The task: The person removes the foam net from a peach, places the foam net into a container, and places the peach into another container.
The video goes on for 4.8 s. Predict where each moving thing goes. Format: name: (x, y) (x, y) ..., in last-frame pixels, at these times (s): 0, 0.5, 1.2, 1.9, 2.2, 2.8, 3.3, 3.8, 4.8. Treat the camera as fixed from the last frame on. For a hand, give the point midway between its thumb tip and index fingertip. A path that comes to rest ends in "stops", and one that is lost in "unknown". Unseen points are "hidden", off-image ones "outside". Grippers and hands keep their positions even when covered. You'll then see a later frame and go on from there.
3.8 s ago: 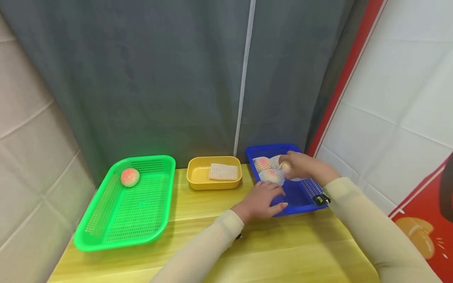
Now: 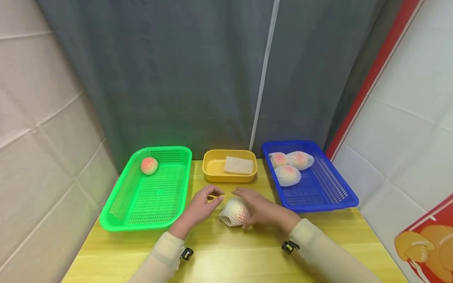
small peach: (237, 211) (237, 213) (236, 202) (241, 179) (239, 181) (238, 184) (235, 184) (234, 183) (213, 177)
white foam net: (234, 212) (234, 213) (234, 202) (239, 179) (237, 181) (238, 184) (237, 183) (237, 183) (241, 185)
left hand: (223, 197) (223, 198) (221, 194) (218, 182) (224, 183) (231, 184) (233, 184) (232, 184) (215, 176)
right hand: (237, 210) (237, 215) (236, 205) (241, 182) (238, 183) (236, 187) (235, 186) (233, 186) (248, 184)

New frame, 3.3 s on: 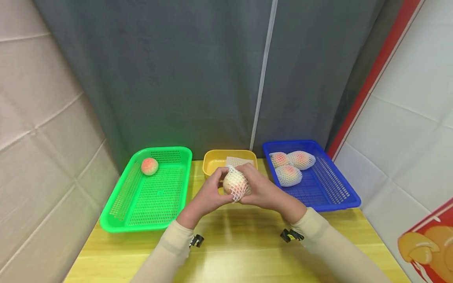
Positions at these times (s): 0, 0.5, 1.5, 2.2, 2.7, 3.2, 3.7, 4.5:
small peach: (235, 185) (234, 184) (213, 178) (209, 177) stops
white foam net: (237, 184) (237, 184) (241, 185) (236, 156) (235, 159) (232, 165) stops
left hand: (234, 185) (232, 185) (215, 177) (209, 175) stops
right hand: (235, 187) (234, 187) (249, 185) (242, 154) (239, 154) (236, 171) (237, 173) (238, 169)

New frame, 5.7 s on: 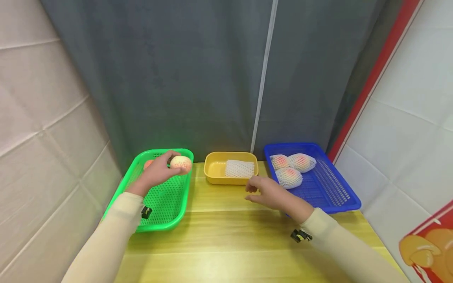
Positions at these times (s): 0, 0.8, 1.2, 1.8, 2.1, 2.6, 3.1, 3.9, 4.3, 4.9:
small peach: (181, 164) (165, 158) (168, 162) (169, 166) stops
left hand: (182, 164) (165, 156) (166, 160) (166, 162) (167, 162) (171, 154) (217, 158) (284, 188) (301, 204) (302, 206)
right hand: (246, 197) (248, 204) (247, 205) (249, 209) (250, 209) (253, 207) (265, 199) (297, 190) (303, 181) (289, 172)

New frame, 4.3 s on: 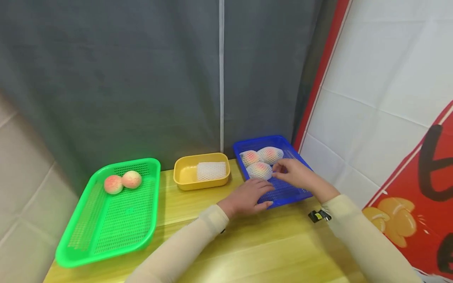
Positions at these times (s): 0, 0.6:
right hand: (273, 175) (260, 167)

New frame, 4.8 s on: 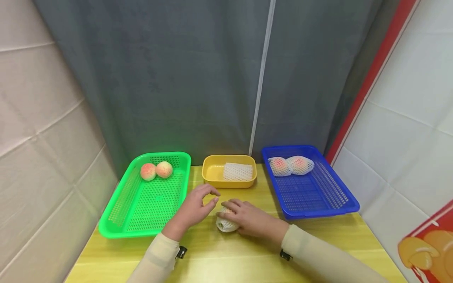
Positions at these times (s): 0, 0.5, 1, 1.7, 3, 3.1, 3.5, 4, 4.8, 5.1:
large peach: (229, 219) (229, 214) (229, 214) (229, 214) (236, 195) (238, 193) (243, 186) (241, 188) (238, 191) (237, 192)
white foam net: (227, 221) (228, 216) (228, 216) (228, 216) (234, 196) (235, 194) (240, 187) (239, 190) (237, 193) (236, 194)
left hand: (218, 199) (218, 200) (220, 203) (220, 204) (212, 194) (212, 194) (213, 194) (223, 193) (232, 197) (234, 198)
right hand: (227, 225) (232, 212) (234, 207) (230, 213) (236, 197) (237, 195) (242, 188) (240, 191) (235, 194) (234, 195)

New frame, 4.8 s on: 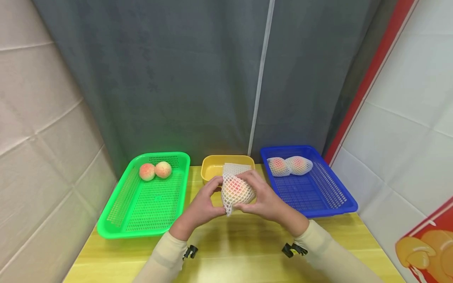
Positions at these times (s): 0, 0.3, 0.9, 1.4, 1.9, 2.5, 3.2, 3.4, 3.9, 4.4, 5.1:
large peach: (237, 191) (236, 192) (236, 193) (231, 192) (228, 192) (226, 194) (225, 195) (224, 195) (223, 195) (221, 195) (219, 194)
white foam net: (236, 193) (235, 194) (236, 195) (235, 194) (236, 194) (243, 196) (245, 196) (245, 196) (242, 180) (222, 156) (215, 155)
left hand: (231, 197) (233, 198) (233, 200) (227, 198) (226, 197) (228, 197) (227, 197) (226, 196) (223, 197) (222, 196) (219, 196)
right hand: (234, 194) (233, 195) (233, 197) (238, 195) (243, 198) (245, 200) (247, 200) (248, 200) (249, 183) (229, 158) (221, 157)

